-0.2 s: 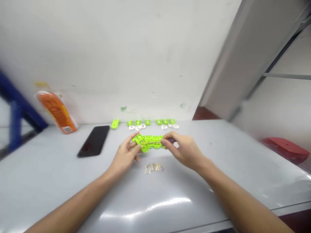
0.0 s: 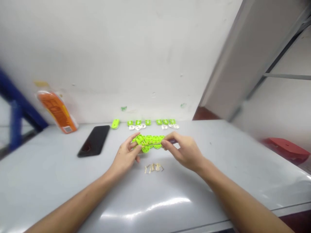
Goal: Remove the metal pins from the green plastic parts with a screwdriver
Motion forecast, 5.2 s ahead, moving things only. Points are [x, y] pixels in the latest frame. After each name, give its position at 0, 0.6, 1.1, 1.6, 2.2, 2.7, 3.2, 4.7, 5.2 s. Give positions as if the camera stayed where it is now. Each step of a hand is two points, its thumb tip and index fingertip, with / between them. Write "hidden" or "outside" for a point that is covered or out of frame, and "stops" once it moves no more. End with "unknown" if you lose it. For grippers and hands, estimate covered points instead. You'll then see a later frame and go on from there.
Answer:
purple-handled screwdriver: [164, 142] [164, 143] [164, 143] [164, 143] [164, 144] [165, 134] [174, 141] [177, 160] [177, 160]
green plastic part: [142, 144] [143, 145] [142, 144] [141, 144] [141, 144] [134, 137] [126, 140] hidden [128, 142]
green plastic part: hidden hidden hidden hidden hidden [136, 143] [136, 143] [141, 143] [151, 152]
left hand: [144, 144]/[140, 132] [144, 145]/[141, 134] [143, 145]/[139, 133] [143, 145]/[138, 133] [142, 145]/[137, 133] [134, 141]/[134, 129] [123, 138]/[127, 132] [145, 152]/[142, 131] [155, 161]/[152, 139]
right hand: [164, 143]/[164, 144] [163, 146]/[161, 141] [163, 146]/[160, 142] [162, 144]/[165, 145] [160, 147]/[162, 142] [169, 135]/[165, 138] [177, 144]/[175, 145] [163, 151]/[161, 154] [158, 147]/[155, 147]

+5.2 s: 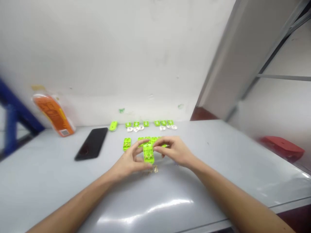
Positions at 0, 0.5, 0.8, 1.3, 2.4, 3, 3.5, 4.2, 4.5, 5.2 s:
purple-handled screwdriver: [174, 161] [174, 161] [174, 161] [174, 161] [174, 161] [174, 161] [174, 161] [174, 161] [171, 150] [160, 145]
green plastic part: [148, 153] [147, 151] [146, 151] [148, 152] [140, 148] [147, 152] [149, 153] [147, 154] [144, 155] [144, 155]
left hand: [152, 163]/[149, 140] [150, 157]/[147, 141] [151, 157]/[147, 142] [152, 158]/[149, 143] [145, 148]/[141, 136] [150, 156]/[148, 139] [152, 160]/[150, 139] [147, 154]/[147, 140] [143, 156]/[145, 143] unknown
right hand: [155, 148]/[153, 149] [153, 150]/[151, 151] [152, 151]/[151, 152] [150, 152]/[152, 151] [159, 164]/[157, 166] [155, 149]/[151, 147] [152, 151]/[152, 154] [160, 143]/[161, 143] [175, 158]/[174, 156] [161, 145]/[158, 147]

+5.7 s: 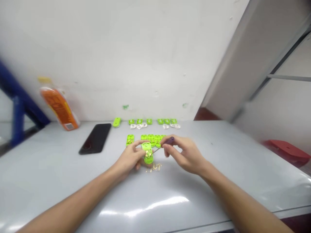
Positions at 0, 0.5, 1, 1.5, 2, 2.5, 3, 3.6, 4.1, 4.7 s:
green plastic part: [148, 153] [147, 152] [146, 150] [146, 149] [146, 149] [146, 147] [146, 148] [146, 148] [147, 149] [145, 146]
left hand: [148, 153]/[149, 142] [147, 152]/[148, 141] [148, 147]/[145, 138] [147, 148]/[145, 137] [147, 149]/[145, 137] [148, 147]/[144, 136] [148, 147]/[144, 135] [148, 147]/[145, 136] [149, 147]/[146, 136] [146, 146]/[142, 133]
right hand: [165, 145]/[162, 147] [162, 149]/[161, 137] [164, 147]/[160, 138] [164, 145]/[161, 140] [163, 145]/[165, 143] [164, 145]/[166, 140] [164, 146]/[163, 139] [167, 145]/[167, 145] [165, 147]/[165, 148] [164, 148]/[162, 142]

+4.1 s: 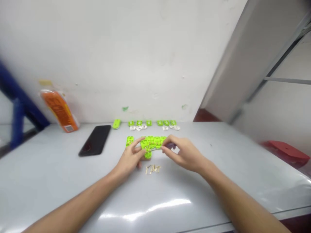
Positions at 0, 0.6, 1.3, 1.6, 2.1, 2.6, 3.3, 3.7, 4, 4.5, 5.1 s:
purple-handled screwdriver: [166, 147] [165, 147] [164, 146] [164, 145] [166, 146] [164, 146] [176, 143] [176, 163] stops
green plastic part: [146, 150] [144, 147] [142, 145] [142, 145] [143, 144] [143, 144] [137, 138] [138, 142] stops
left hand: [148, 149]/[145, 137] [146, 147]/[141, 135] [143, 145]/[140, 133] [144, 145]/[140, 133] [144, 145]/[140, 132] [143, 145]/[141, 134] [134, 137]/[134, 129] [134, 138]/[135, 133] [144, 147]/[144, 134] [146, 153]/[148, 138] [150, 155]/[146, 133]
right hand: [164, 149]/[164, 149] [164, 150]/[161, 144] [162, 147]/[165, 145] [163, 146]/[164, 147] [162, 146]/[165, 145] [162, 148]/[160, 147] [181, 147]/[177, 147] [168, 154]/[168, 155] [160, 174]/[161, 172] [163, 166]/[162, 168] [159, 147]/[156, 145]

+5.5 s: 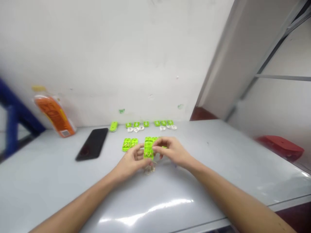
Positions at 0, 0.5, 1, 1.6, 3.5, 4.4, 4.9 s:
green plastic part: [148, 151] [148, 150] [150, 151] [144, 150] hidden [151, 157] [150, 156]
left hand: [153, 158]/[153, 147] [153, 157]/[146, 143] [155, 160]/[149, 144] [146, 150]/[143, 138] unknown
right hand: [154, 148]/[153, 149] [152, 150]/[152, 152] [151, 150]/[155, 148] [159, 163]/[154, 161] [156, 156]/[153, 156] [155, 155]/[154, 159] [156, 150]/[156, 150]

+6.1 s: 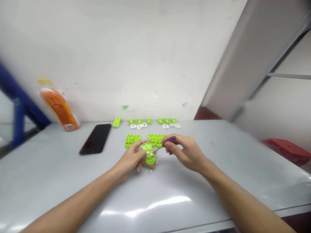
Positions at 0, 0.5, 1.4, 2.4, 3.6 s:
right hand: [167, 143]/[163, 146] [168, 143]/[165, 146] [163, 150]/[159, 140] [165, 148]/[157, 132] [163, 146]/[159, 142]

